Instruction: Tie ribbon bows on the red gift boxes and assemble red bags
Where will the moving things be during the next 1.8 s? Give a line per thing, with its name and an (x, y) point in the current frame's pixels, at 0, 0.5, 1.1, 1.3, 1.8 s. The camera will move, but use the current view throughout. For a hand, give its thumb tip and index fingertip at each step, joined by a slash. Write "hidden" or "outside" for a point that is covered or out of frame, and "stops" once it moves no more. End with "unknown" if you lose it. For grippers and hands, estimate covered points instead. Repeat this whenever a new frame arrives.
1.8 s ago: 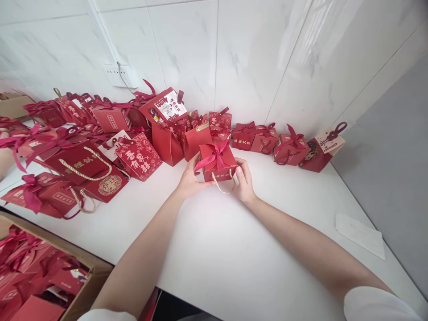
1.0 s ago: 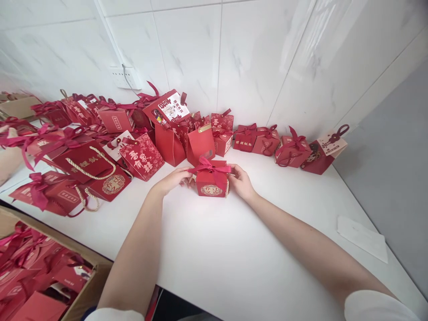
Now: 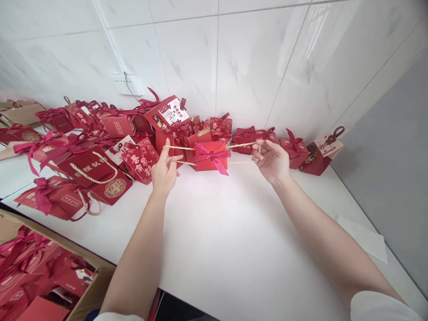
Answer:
red gift box with bow and gold rope handles: (211, 156) (213, 158) (216, 178) (216, 178) (206, 200)
left hand: (174, 160)/(167, 140) (177, 158)/(172, 144) (196, 164)/(196, 161) (189, 158)/(197, 159) (211, 219)/(220, 179)
right hand: (266, 142)/(258, 142) (266, 143)/(260, 147) (237, 161)/(233, 155) (244, 155)/(231, 156) (235, 168)/(232, 172)

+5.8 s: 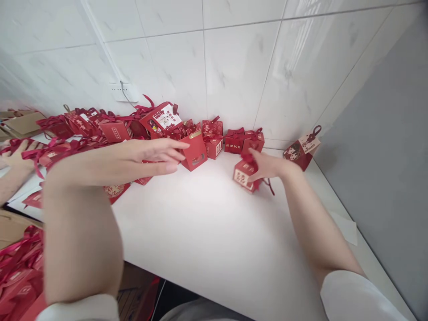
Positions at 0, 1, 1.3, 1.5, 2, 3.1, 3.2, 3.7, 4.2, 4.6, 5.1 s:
red gift box with bow and dark red cord handles: (248, 174) (214, 195) (214, 197) (213, 194) (212, 194) (209, 193) (208, 192) (210, 192) (210, 188) (209, 189) (211, 182)
left hand: (169, 163)/(173, 148) (202, 208)/(196, 224) (202, 184)/(200, 184) (206, 185)/(208, 184) (207, 180)/(206, 179) (215, 186)/(209, 184) (215, 187)/(210, 184) (216, 189)/(212, 185) (216, 188)/(212, 186) (213, 184)/(213, 185) (206, 176)/(201, 180)
right hand: (249, 181)/(250, 152) (212, 215)/(217, 207) (222, 219)/(207, 203) (226, 210)/(206, 199) (226, 208)/(206, 200) (221, 183)/(230, 193) (222, 180)/(227, 187) (230, 178)/(229, 182) (219, 183)/(218, 183) (227, 181)/(221, 179) (216, 207)/(230, 164)

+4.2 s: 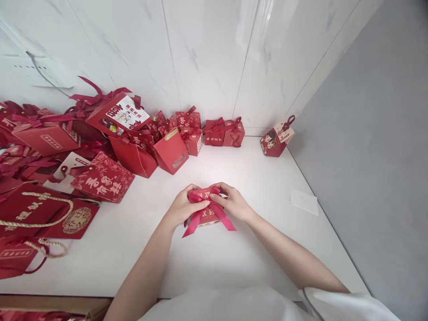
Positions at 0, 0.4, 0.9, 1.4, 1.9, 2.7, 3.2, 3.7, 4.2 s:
red gift box with bow and dark red cord handles: (205, 206) (203, 208) (204, 200) (199, 153) (200, 153) (186, 144) (194, 146) (194, 143) (196, 139)
left hand: (209, 201)/(202, 196) (205, 198)/(203, 196) (196, 190)/(191, 193) (166, 131)/(173, 126) (203, 158)/(196, 139) (186, 143)/(164, 130) (196, 147)/(177, 128) (199, 152)/(171, 120) (209, 160)/(169, 114)
right hand: (212, 195)/(209, 193) (220, 192)/(210, 186) (212, 220)/(220, 172) (208, 168)/(223, 117) (208, 171)/(222, 123) (211, 157)/(216, 144) (207, 165)/(211, 174) (210, 157)/(203, 166) (209, 158)/(204, 164)

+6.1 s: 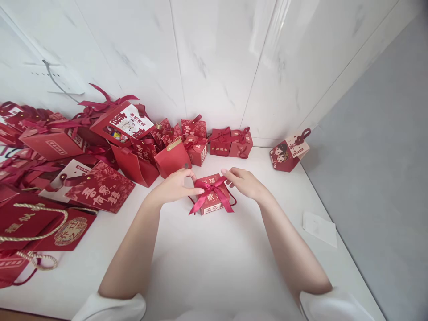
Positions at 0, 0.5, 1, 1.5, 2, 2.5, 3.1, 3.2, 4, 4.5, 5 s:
red gift box with bow and dark red cord handles: (211, 193) (210, 194) (206, 196) (206, 194) (204, 195) stops
left hand: (201, 190)/(196, 184) (209, 186)/(206, 183) (203, 177)/(200, 180) (201, 176)/(196, 179) (199, 190)/(194, 190) (197, 196)/(188, 201) (193, 206)/(183, 211) (194, 206)/(183, 212) (199, 202)/(191, 214) (197, 207)/(186, 215) (191, 213)/(181, 214)
right hand: (222, 173)/(227, 182) (228, 187)/(232, 191) (222, 189)/(225, 192) (220, 181)/(223, 184) (204, 188)/(210, 189) (201, 186)/(205, 189) (203, 184)/(206, 189) (203, 184)/(207, 189) (204, 183)/(208, 188) (203, 184)/(207, 188) (205, 182)/(206, 177)

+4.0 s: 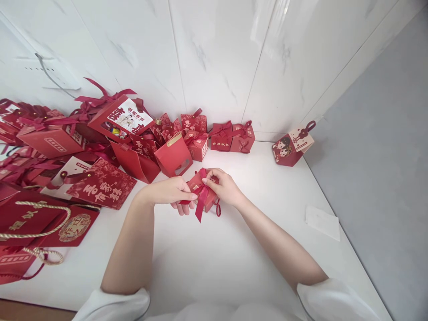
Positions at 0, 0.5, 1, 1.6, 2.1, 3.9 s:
red gift box with bow and dark red cord handles: (204, 191) (203, 190) (203, 190) (203, 190) (204, 190) (202, 176)
left hand: (200, 198)/(192, 209) (198, 203)/(188, 211) (193, 208)/(183, 210) (191, 174)/(185, 178) (201, 185)/(201, 188) unknown
right hand: (205, 179)/(209, 183) (204, 179)/(209, 183) (206, 177)/(207, 172) (214, 173)/(214, 174) (212, 185)/(208, 187) (214, 191)/(207, 155)

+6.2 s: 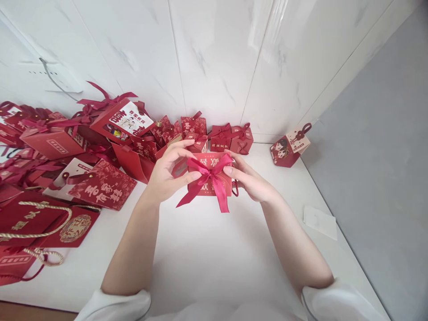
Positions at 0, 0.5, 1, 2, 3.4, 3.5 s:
red gift box with bow and dark red cord handles: (210, 175) (210, 175) (208, 175) (208, 183) (211, 161) (215, 158)
left hand: (202, 174)/(197, 162) (197, 162)/(188, 172) (212, 179)/(192, 142) (213, 187)/(204, 163) (181, 149)/(200, 151) (179, 149)/(201, 154)
right hand: (224, 166)/(223, 150) (223, 169)/(226, 147) (222, 171)/(224, 145) (225, 168)/(230, 175) (227, 166)/(231, 140) (230, 163)/(235, 139)

